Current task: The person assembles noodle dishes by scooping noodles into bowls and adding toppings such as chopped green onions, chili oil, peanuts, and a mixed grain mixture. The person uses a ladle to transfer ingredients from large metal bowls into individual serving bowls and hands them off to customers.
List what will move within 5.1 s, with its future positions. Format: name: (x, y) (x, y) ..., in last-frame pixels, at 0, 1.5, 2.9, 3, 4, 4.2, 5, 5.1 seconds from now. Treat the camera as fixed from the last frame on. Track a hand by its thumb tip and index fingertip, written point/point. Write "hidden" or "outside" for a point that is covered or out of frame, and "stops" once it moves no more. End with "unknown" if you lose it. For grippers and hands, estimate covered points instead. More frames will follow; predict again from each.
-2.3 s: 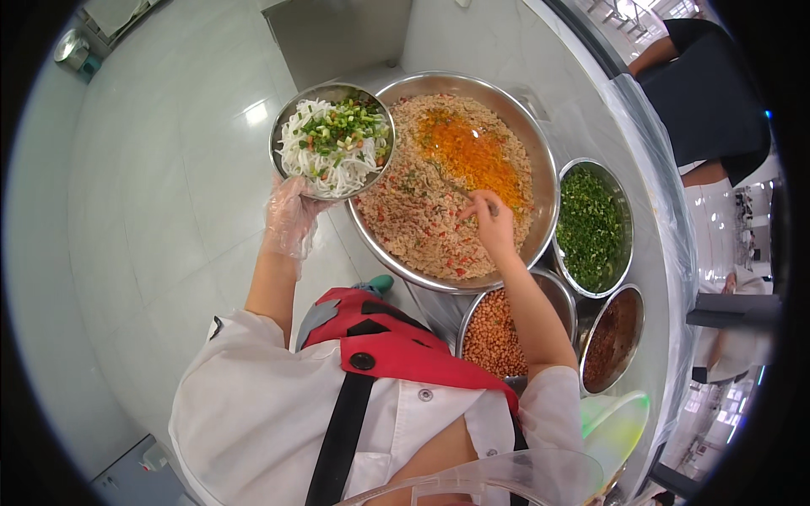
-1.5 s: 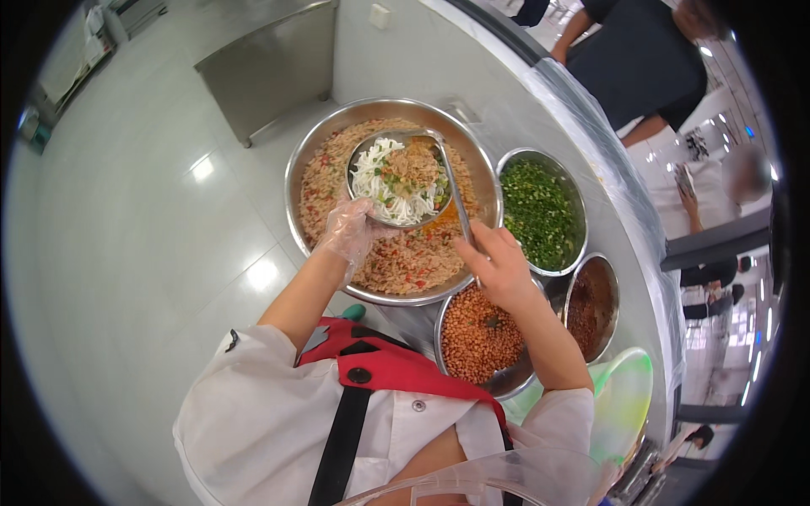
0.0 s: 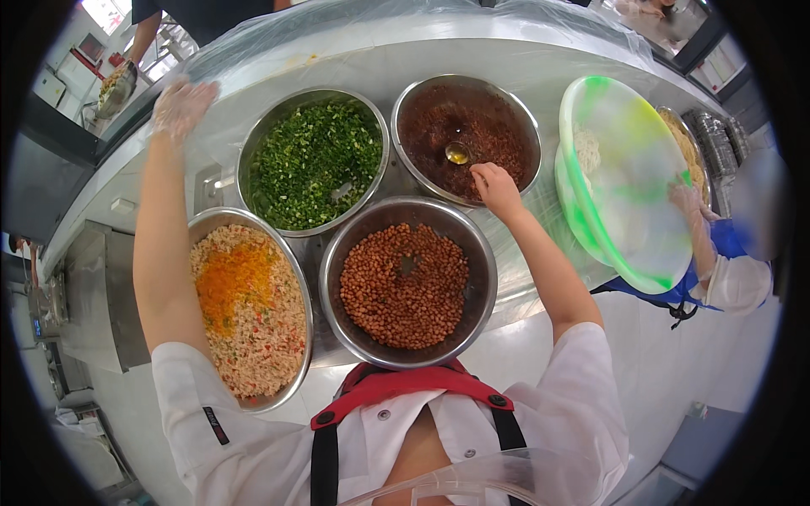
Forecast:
long-handled metal ladle: (466, 163) (473, 180) (307, 285) (299, 274) (304, 190) (316, 178) (197, 270) (218, 284)
small steel bowl of noodles: hidden hidden (250, 294) (252, 289) (194, 317) (192, 312) (180, 365) (173, 386)
left hand: (187, 77)/(196, 86) (262, 29)/(277, 23) (268, 306)/(254, 278) (272, 304)/(254, 277) (228, 344)/(212, 322) (228, 337)/(210, 312) (220, 366)/(201, 348) (216, 388)/(198, 372)
right hand: (475, 176)/(473, 170) (527, 177)/(516, 177) (374, 343)/(356, 334) (375, 346)/(346, 342) (307, 189)/(310, 188) (315, 166)/(318, 167) (244, 282)/(236, 281) (246, 277)/(241, 277)

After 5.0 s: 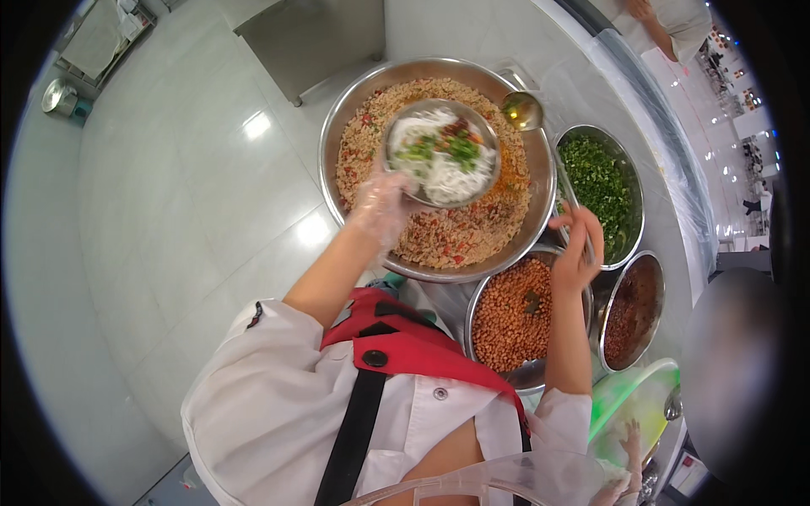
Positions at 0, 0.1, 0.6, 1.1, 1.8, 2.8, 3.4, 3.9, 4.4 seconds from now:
long-handled metal ladle: (552, 154) (513, 163) (469, 191) (506, 165) (635, 263) (622, 339) (611, 329) (617, 341) (617, 353)
small steel bowl of noodles: (442, 153) (395, 145) (315, 153) (437, 146) (604, 67) outside hidden hidden hidden
left hand: (413, 187)/(395, 143) (371, 185)/(357, 146) (299, 198)/(295, 165) (408, 177)/(400, 139) (556, 74)/(563, 67) (603, 74)/(598, 84) (569, 157)/(567, 160) (558, 167)/(564, 173) (575, 181)/(574, 180)
right hand: (568, 220)/(564, 209) (543, 202)/(537, 193) (510, 190)/(500, 191) (544, 229)/(535, 213) (649, 321)/(647, 310) (616, 347)/(617, 344) (613, 340)/(611, 336) (622, 359)/(618, 353) (620, 372)/(617, 366)

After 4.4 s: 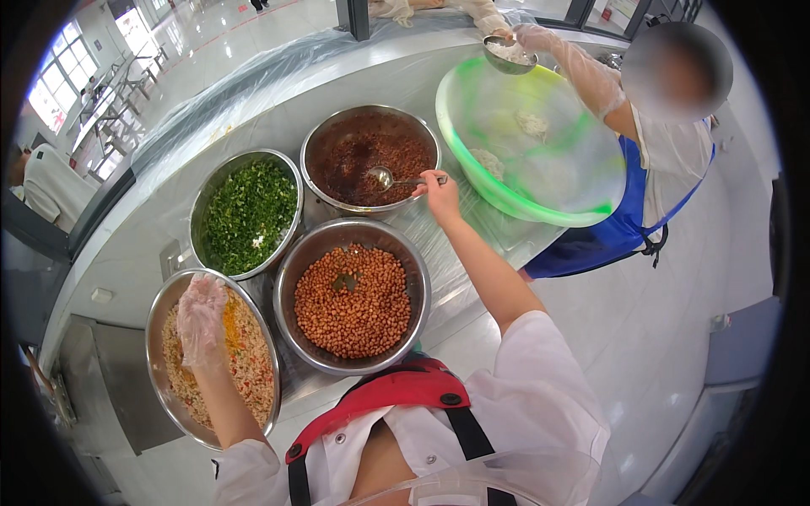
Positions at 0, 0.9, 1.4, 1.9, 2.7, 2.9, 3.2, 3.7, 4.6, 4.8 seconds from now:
long-handled metal ladle: (402, 181) (353, 297) (365, 298) (369, 265) (369, 246) (369, 242) (371, 228) (367, 174) (367, 151) (354, 151)
left hand: (187, 291)/(199, 276) (192, 302)/(200, 290) (195, 243)/(205, 237) (204, 169)/(213, 171) (187, 225)/(196, 222) (189, 226)/(197, 225) (184, 221)/(192, 220) (192, 168)/(200, 168) (184, 185)/(191, 186) (175, 192)/(180, 193)
right hand: (427, 172)/(422, 175) (381, 306)/(377, 304) (392, 276)/(387, 281) (402, 237)/(396, 245) (404, 219)/(398, 226) (404, 216)/(397, 224) (407, 195)/(401, 202) (407, 139)/(400, 147) (400, 118)/(396, 125) (385, 116)/(383, 122)

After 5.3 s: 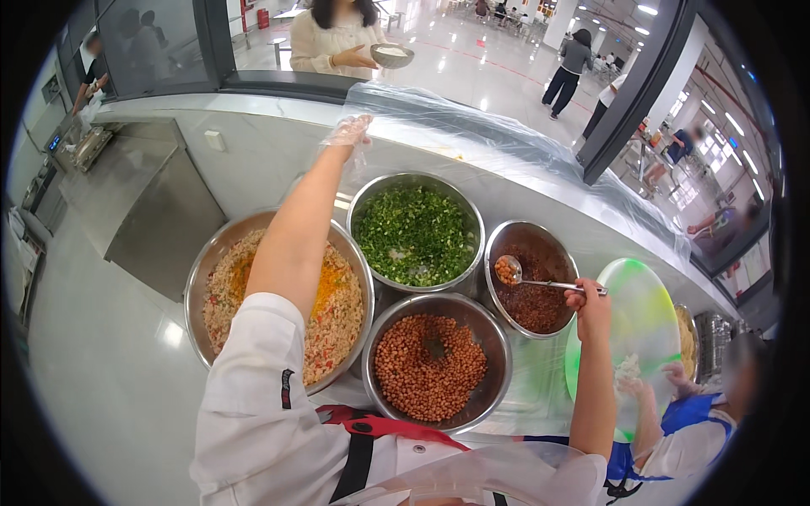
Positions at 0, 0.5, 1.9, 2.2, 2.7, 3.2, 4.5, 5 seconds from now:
long-handled metal ladle: (544, 282) (539, 283) (528, 243) (532, 253) (533, 305) (515, 270) (323, 247) (299, 314)
small steel bowl of noodles: (391, 56) (391, 56) (462, 235) (463, 245) (404, 259) (352, 244) (300, 275) (180, 338)
left hand: (371, 119)/(367, 124) (386, 112)/(380, 111) (443, 253)/(433, 231) (444, 264)/(436, 241) (387, 285)/(388, 271) (339, 279)/(341, 261) (282, 311)/(279, 287) (184, 372)/(172, 349)
right hand: (585, 279)/(579, 282) (585, 281)/(577, 282) (566, 264)/(553, 258) (575, 267)/(563, 263) (529, 347)/(527, 336) (528, 301)/(523, 297) (372, 310)/(359, 305) (321, 324)/(320, 321)

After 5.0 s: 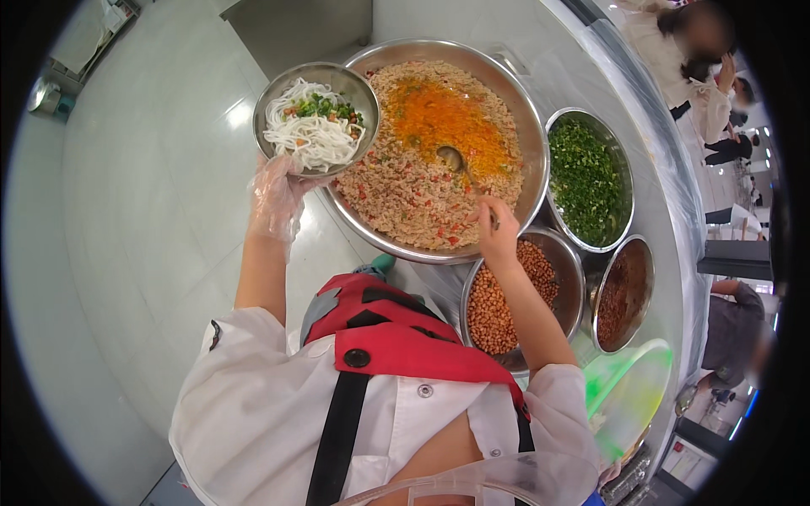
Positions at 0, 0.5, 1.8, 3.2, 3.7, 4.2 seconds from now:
long-handled metal ladle: (468, 177) (505, 165) (551, 343) (539, 330) (539, 333) (539, 336)
small steel bowl of noodles: (316, 120) (363, 127) (628, 60) hidden hidden hidden
left hand: (299, 163)/(293, 128) (341, 163)/(319, 127) (617, 46)/(617, 46) unknown
right hand: (486, 203)/(483, 199) (561, 176)/(548, 173) (554, 377)/(551, 370) (544, 356)/(537, 350) unknown

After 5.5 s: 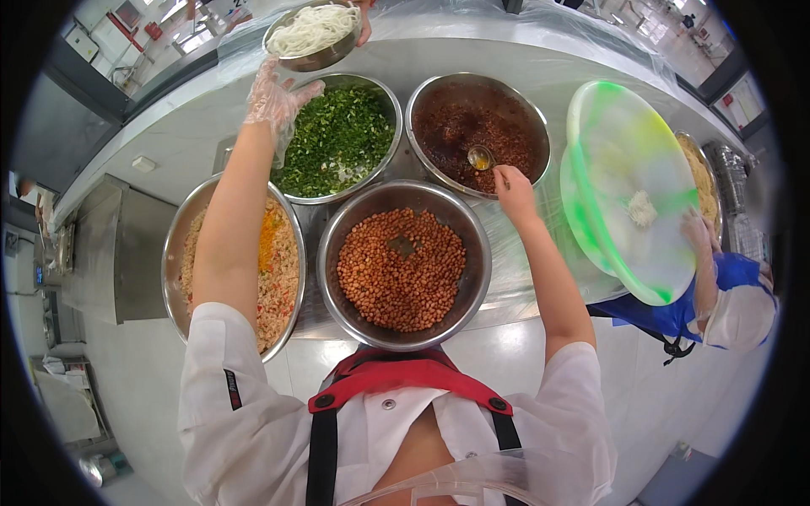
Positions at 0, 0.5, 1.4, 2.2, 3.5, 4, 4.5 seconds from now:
long-handled metal ladle: (491, 167) (480, 173) (483, 146) (419, 259) (370, 126) (352, 137) (237, 212)
small steel bowl of noodles: (313, 35) (292, 76) (364, 192) (301, 240) (265, 217) (247, 220) (243, 224)
left hand: (277, 57)/(283, 65) (279, 102)/(287, 92) (346, 232)/(335, 207) (285, 281)/(285, 258) (258, 259)/(254, 234) (242, 260)/(232, 242) (241, 259)/(232, 243)
right hand: (496, 171)/(497, 168) (493, 175)/(490, 177) (530, 145)/(519, 149) (442, 280)/(439, 275) (368, 120)/(375, 122) (356, 115)/(359, 120) (289, 248)/(275, 250)

